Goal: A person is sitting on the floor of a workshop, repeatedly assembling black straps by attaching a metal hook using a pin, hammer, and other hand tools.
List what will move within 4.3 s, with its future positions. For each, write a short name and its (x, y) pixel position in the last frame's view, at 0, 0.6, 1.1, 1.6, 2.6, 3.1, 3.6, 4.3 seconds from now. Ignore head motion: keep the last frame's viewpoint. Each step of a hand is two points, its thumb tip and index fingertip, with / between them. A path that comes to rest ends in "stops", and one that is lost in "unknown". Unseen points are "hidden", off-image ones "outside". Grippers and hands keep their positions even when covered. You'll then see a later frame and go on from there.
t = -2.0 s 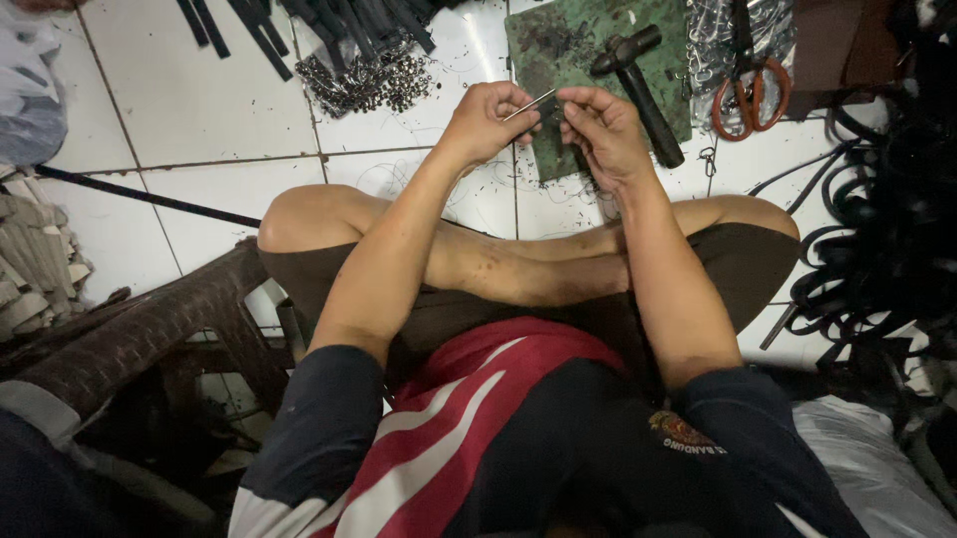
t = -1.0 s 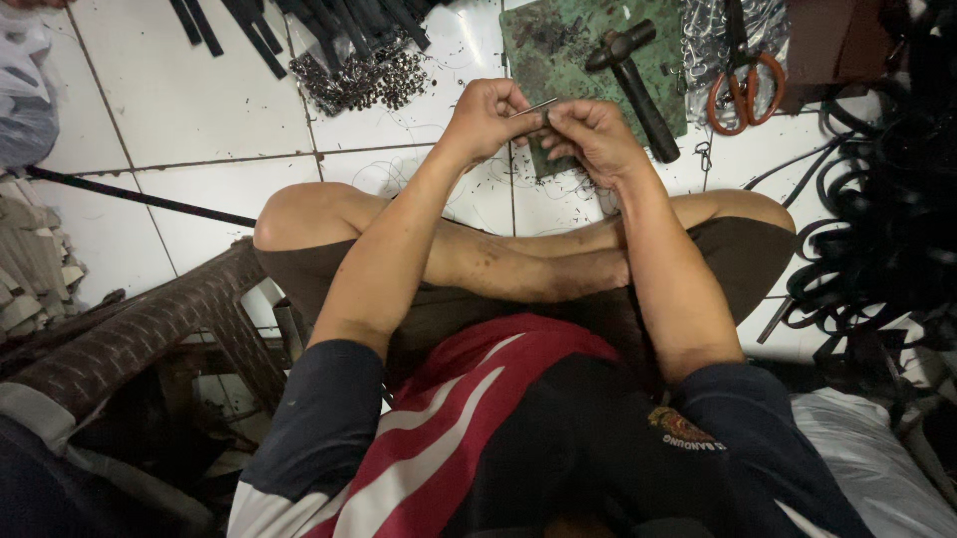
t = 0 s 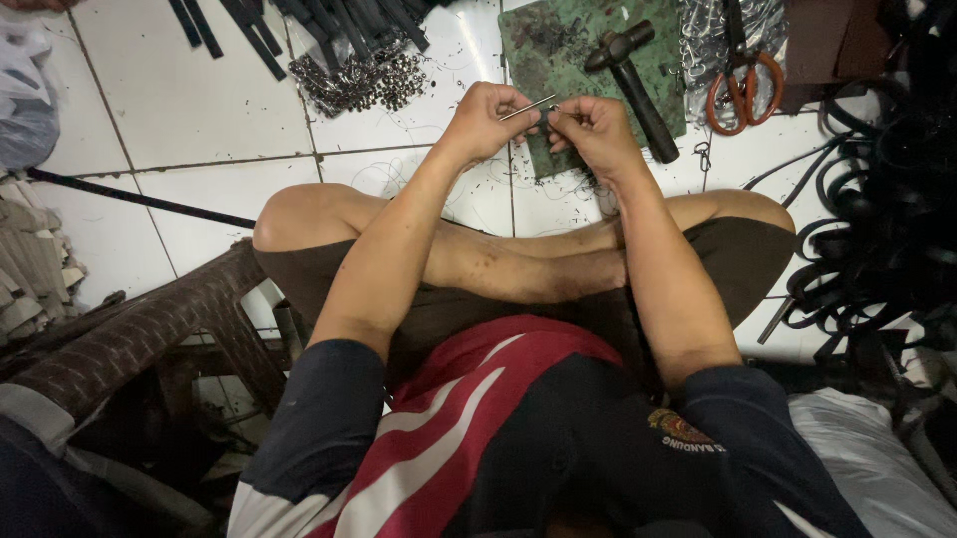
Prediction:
thin metal pin: (528, 106) (467, 119) (271, 127) (478, 94) (514, 103) (510, 101) (518, 103) (519, 102)
black strap: (543, 117) (512, 119) (410, 126) (502, 109) (427, 134) stops
metal snap hook: (555, 108) (578, 108) (554, 105) stops
left hand: (540, 114)/(536, 120) (477, 129)/(462, 137) (290, 132)/(271, 136) (466, 104)/(471, 91) (518, 107)/(517, 107) (516, 106)/(517, 106) (523, 107)/(524, 104) (523, 106)/(526, 104)
right hand: (549, 116)/(551, 117) (554, 105)/(559, 111) (536, 101)/(547, 106) (539, 98)/(552, 98) (541, 106)/(549, 105) (539, 101)/(547, 105) (547, 104)/(545, 106) (556, 104)/(549, 107)

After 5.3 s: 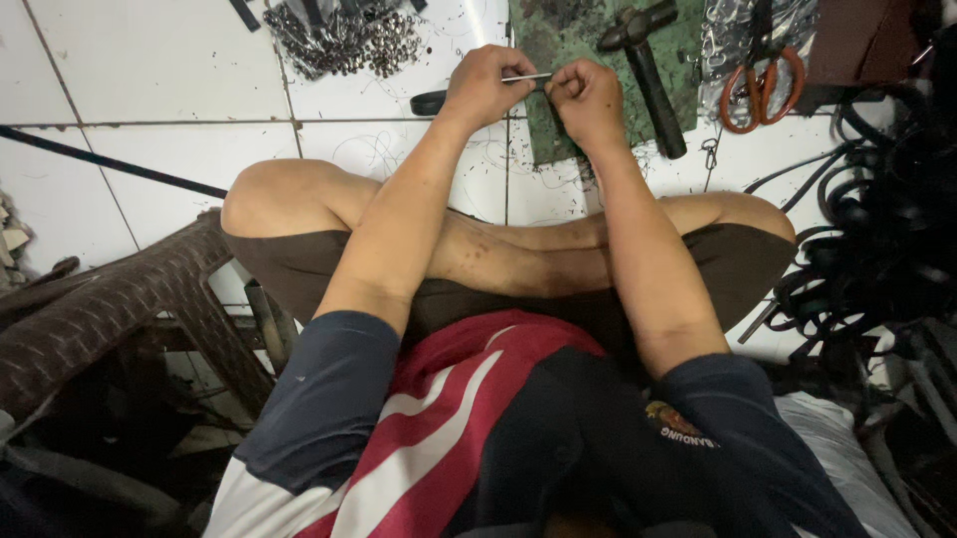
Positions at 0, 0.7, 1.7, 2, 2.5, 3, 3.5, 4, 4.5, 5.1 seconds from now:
thin metal pin: (526, 78) (518, 24) (519, 65) (519, 66) (524, 62) (529, 62) (530, 60) (531, 50) (528, 59) (526, 70)
black strap: (429, 103) (511, 86) (437, 97) (437, 98) (442, 96) (443, 92) (443, 91) (442, 81) (449, 95) (445, 100)
left hand: (532, 85)/(533, 79) (505, 39)/(502, 46) (523, 67)/(524, 68) (526, 69)/(523, 71) (532, 76)/(531, 61) (539, 75)/(533, 65) (541, 71)/(533, 66) (541, 65)/(531, 62) (545, 79)/(537, 74) (535, 81)/(535, 78)
right hand: (550, 84)/(552, 87) (547, 83)/(549, 86) (545, 85)/(544, 86) (543, 84)/(545, 85) (545, 79)/(552, 81) (548, 78)/(539, 67) (540, 85)/(540, 60) (541, 76)/(541, 52) (550, 90)/(548, 69) (623, 74)/(647, 40)

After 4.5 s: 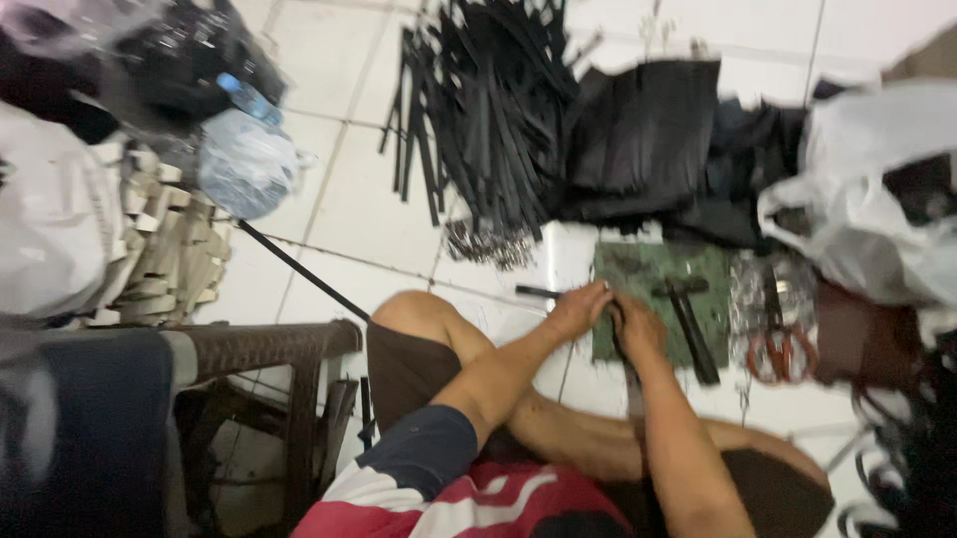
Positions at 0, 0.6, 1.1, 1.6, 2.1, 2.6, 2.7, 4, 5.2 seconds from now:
dark hammer: (689, 324) (682, 310) (683, 304) (629, 313) (633, 300) (684, 314) (683, 311) (687, 308) (681, 323)
left hand: (612, 299)/(606, 295) (605, 296)/(605, 295) (603, 300)/(606, 296) (594, 310)/(610, 301) (597, 312)/(605, 308) (601, 309)/(609, 302) (596, 310)/(607, 304) (607, 305)/(616, 296) (582, 328)/(606, 314)
right hand: (614, 309)/(614, 296) (670, 311)/(688, 293) (679, 312)/(691, 306) (623, 320)/(638, 322) (624, 315)/(642, 318) (676, 319)/(688, 321) (674, 316)/(686, 321) (666, 309)/(679, 301) (621, 303)/(611, 311)

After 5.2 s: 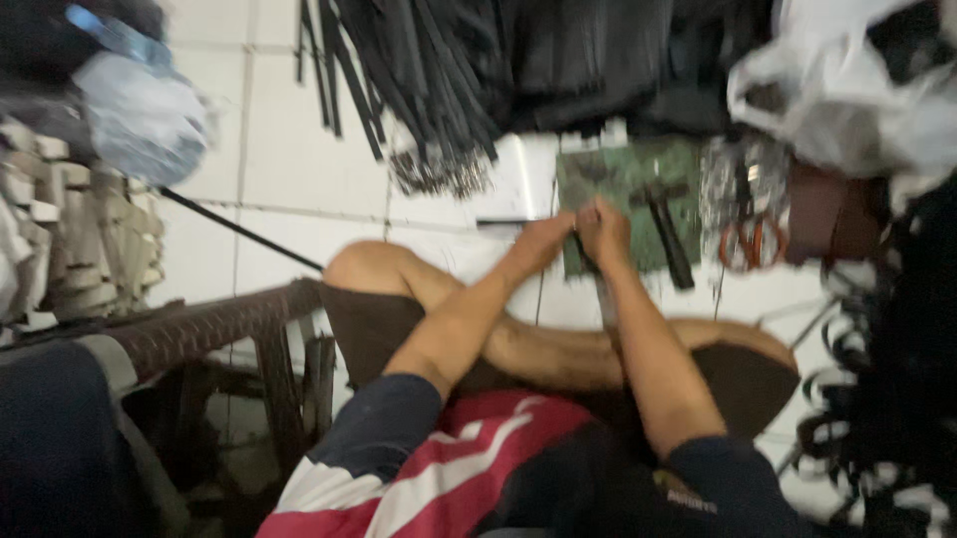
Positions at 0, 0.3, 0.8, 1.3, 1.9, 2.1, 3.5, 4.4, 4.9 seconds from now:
thin metal pin: hidden hidden (550, 210) (548, 214) hidden hidden hidden (518, 251) (538, 271)
black strap: (505, 223) (496, 222) (484, 233) (483, 246) hidden hidden hidden hidden hidden
black strap: (242, 229) (242, 229) (242, 229) (242, 229) (242, 229) (242, 229) (232, 234) (526, 285) (545, 303)
metal snap hook: (586, 216) (584, 218) (590, 220) (599, 220) (619, 250) (619, 252) (629, 251) (574, 275) (583, 272)
left hand: (558, 240)/(581, 222) (564, 213)/(577, 205) (555, 212)/(548, 217) (558, 222)/(543, 231) (434, 133)/(422, 153) (339, 176)/(340, 177) (323, 265)/(324, 263) (533, 265)/(546, 257) (562, 280)/(563, 271)
right hand: (595, 209)/(586, 219) (574, 218)/(581, 220) (592, 214)/(583, 213) (588, 225)/(588, 219) (617, 252)/(620, 250) (629, 254)/(629, 251) (636, 251)/(636, 251) (576, 277)/(577, 263) (577, 273)/(577, 269)

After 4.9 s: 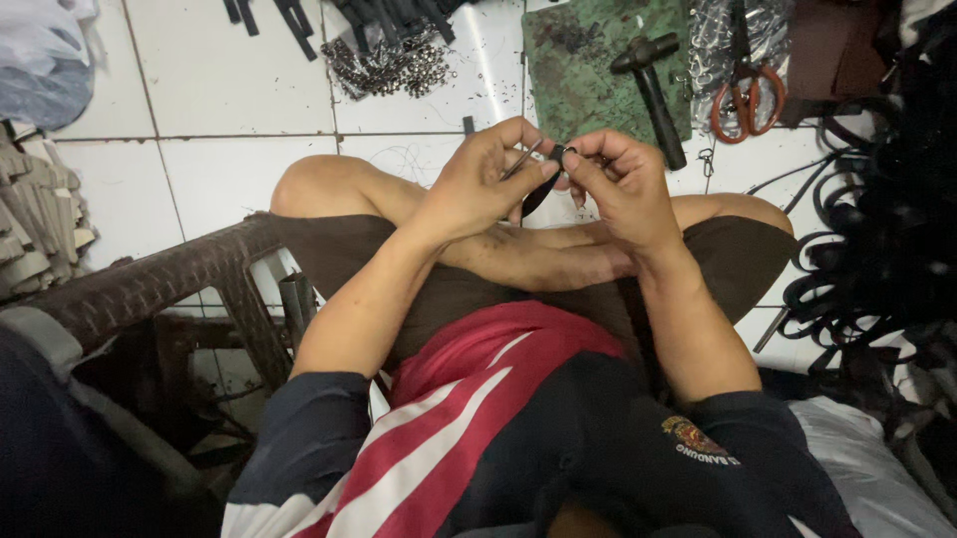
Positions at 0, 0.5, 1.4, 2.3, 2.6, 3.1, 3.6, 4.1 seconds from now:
thin metal pin: (523, 158) (523, 141) (559, 130) (581, 145) (581, 134) (338, 128) (80, 122) (509, 164)
black strap: (537, 194) (557, 151) (492, 84) (506, 106) (512, 101) (568, 117) (361, 120) (425, 143)
metal snap hook: (574, 154) (601, 111) (600, 102) stops
orange-handled scissors: (743, 75) (743, 75) (706, 188) (637, 228) (749, 82) (758, 76) stops
left hand: (553, 164)/(553, 154) (551, 150)/(557, 154) (589, 146)/(598, 138) (606, 159)/(612, 156) (611, 144)/(612, 136) (508, 38)/(516, 32) (103, 110)/(90, 95) (530, 177)/(531, 182)
right hand: (568, 156)/(567, 153) (620, 113)/(620, 101) (724, 169)/(704, 171) (635, 250)/(621, 230) (727, 104)/(763, 67) (569, 184)/(558, 177) (591, 178)/(573, 176) (588, 128)/(581, 142)

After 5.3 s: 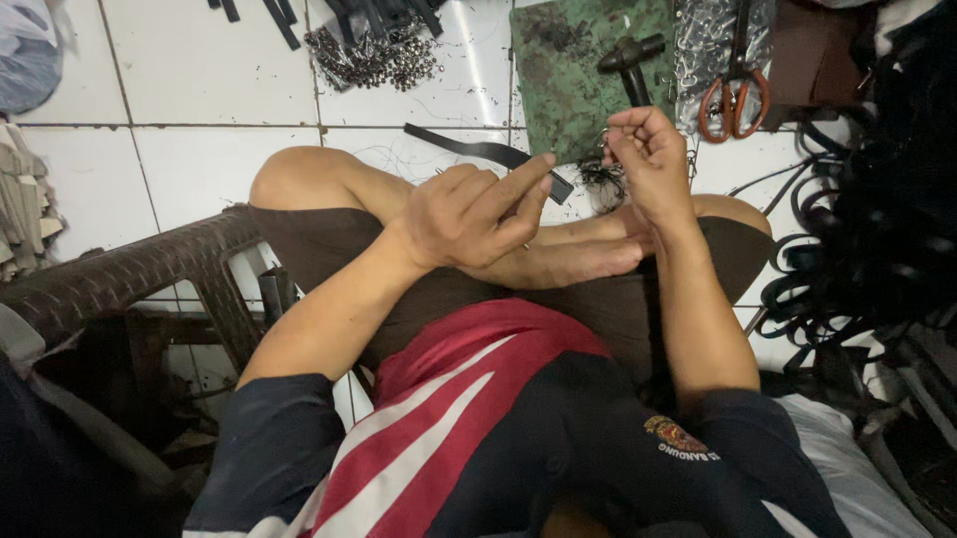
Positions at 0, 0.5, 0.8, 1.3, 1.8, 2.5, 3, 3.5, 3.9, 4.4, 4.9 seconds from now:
thin metal pin: (526, 244) (527, 229) (536, 215) (548, 179) (549, 165) (568, 179) (575, 179) (573, 189) (570, 196) (572, 184) (571, 167)
black strap: (487, 152) (434, 158) (443, 160) (458, 155) (594, 187) (603, 200) (606, 206) (604, 215) (605, 216) (561, 196) (555, 181)
metal snap hook: (610, 136) (609, 194) (597, 192) (595, 191) (603, 185) (618, 195) (622, 205) (618, 213) hidden hidden hidden
left hand: (534, 201)/(544, 191) (549, 192)/(574, 183) (571, 196)/(592, 196) (578, 191)/(583, 183) (585, 187)/(590, 179) (596, 202)/(602, 196) (596, 206)/(600, 199) (596, 211)/(603, 203) (594, 210)/(603, 182) (597, 198)/(608, 181) (604, 181)/(607, 179)
right hand: (615, 134)/(615, 120) (606, 191)/(619, 180) (606, 179)/(607, 173) (601, 180)/(598, 178) (613, 192)/(625, 201) (621, 203)/(652, 202) (629, 210)/(667, 193) (623, 225)/(653, 207) (612, 217)/(629, 164) (596, 201)/(600, 184) (603, 178)/(607, 162)

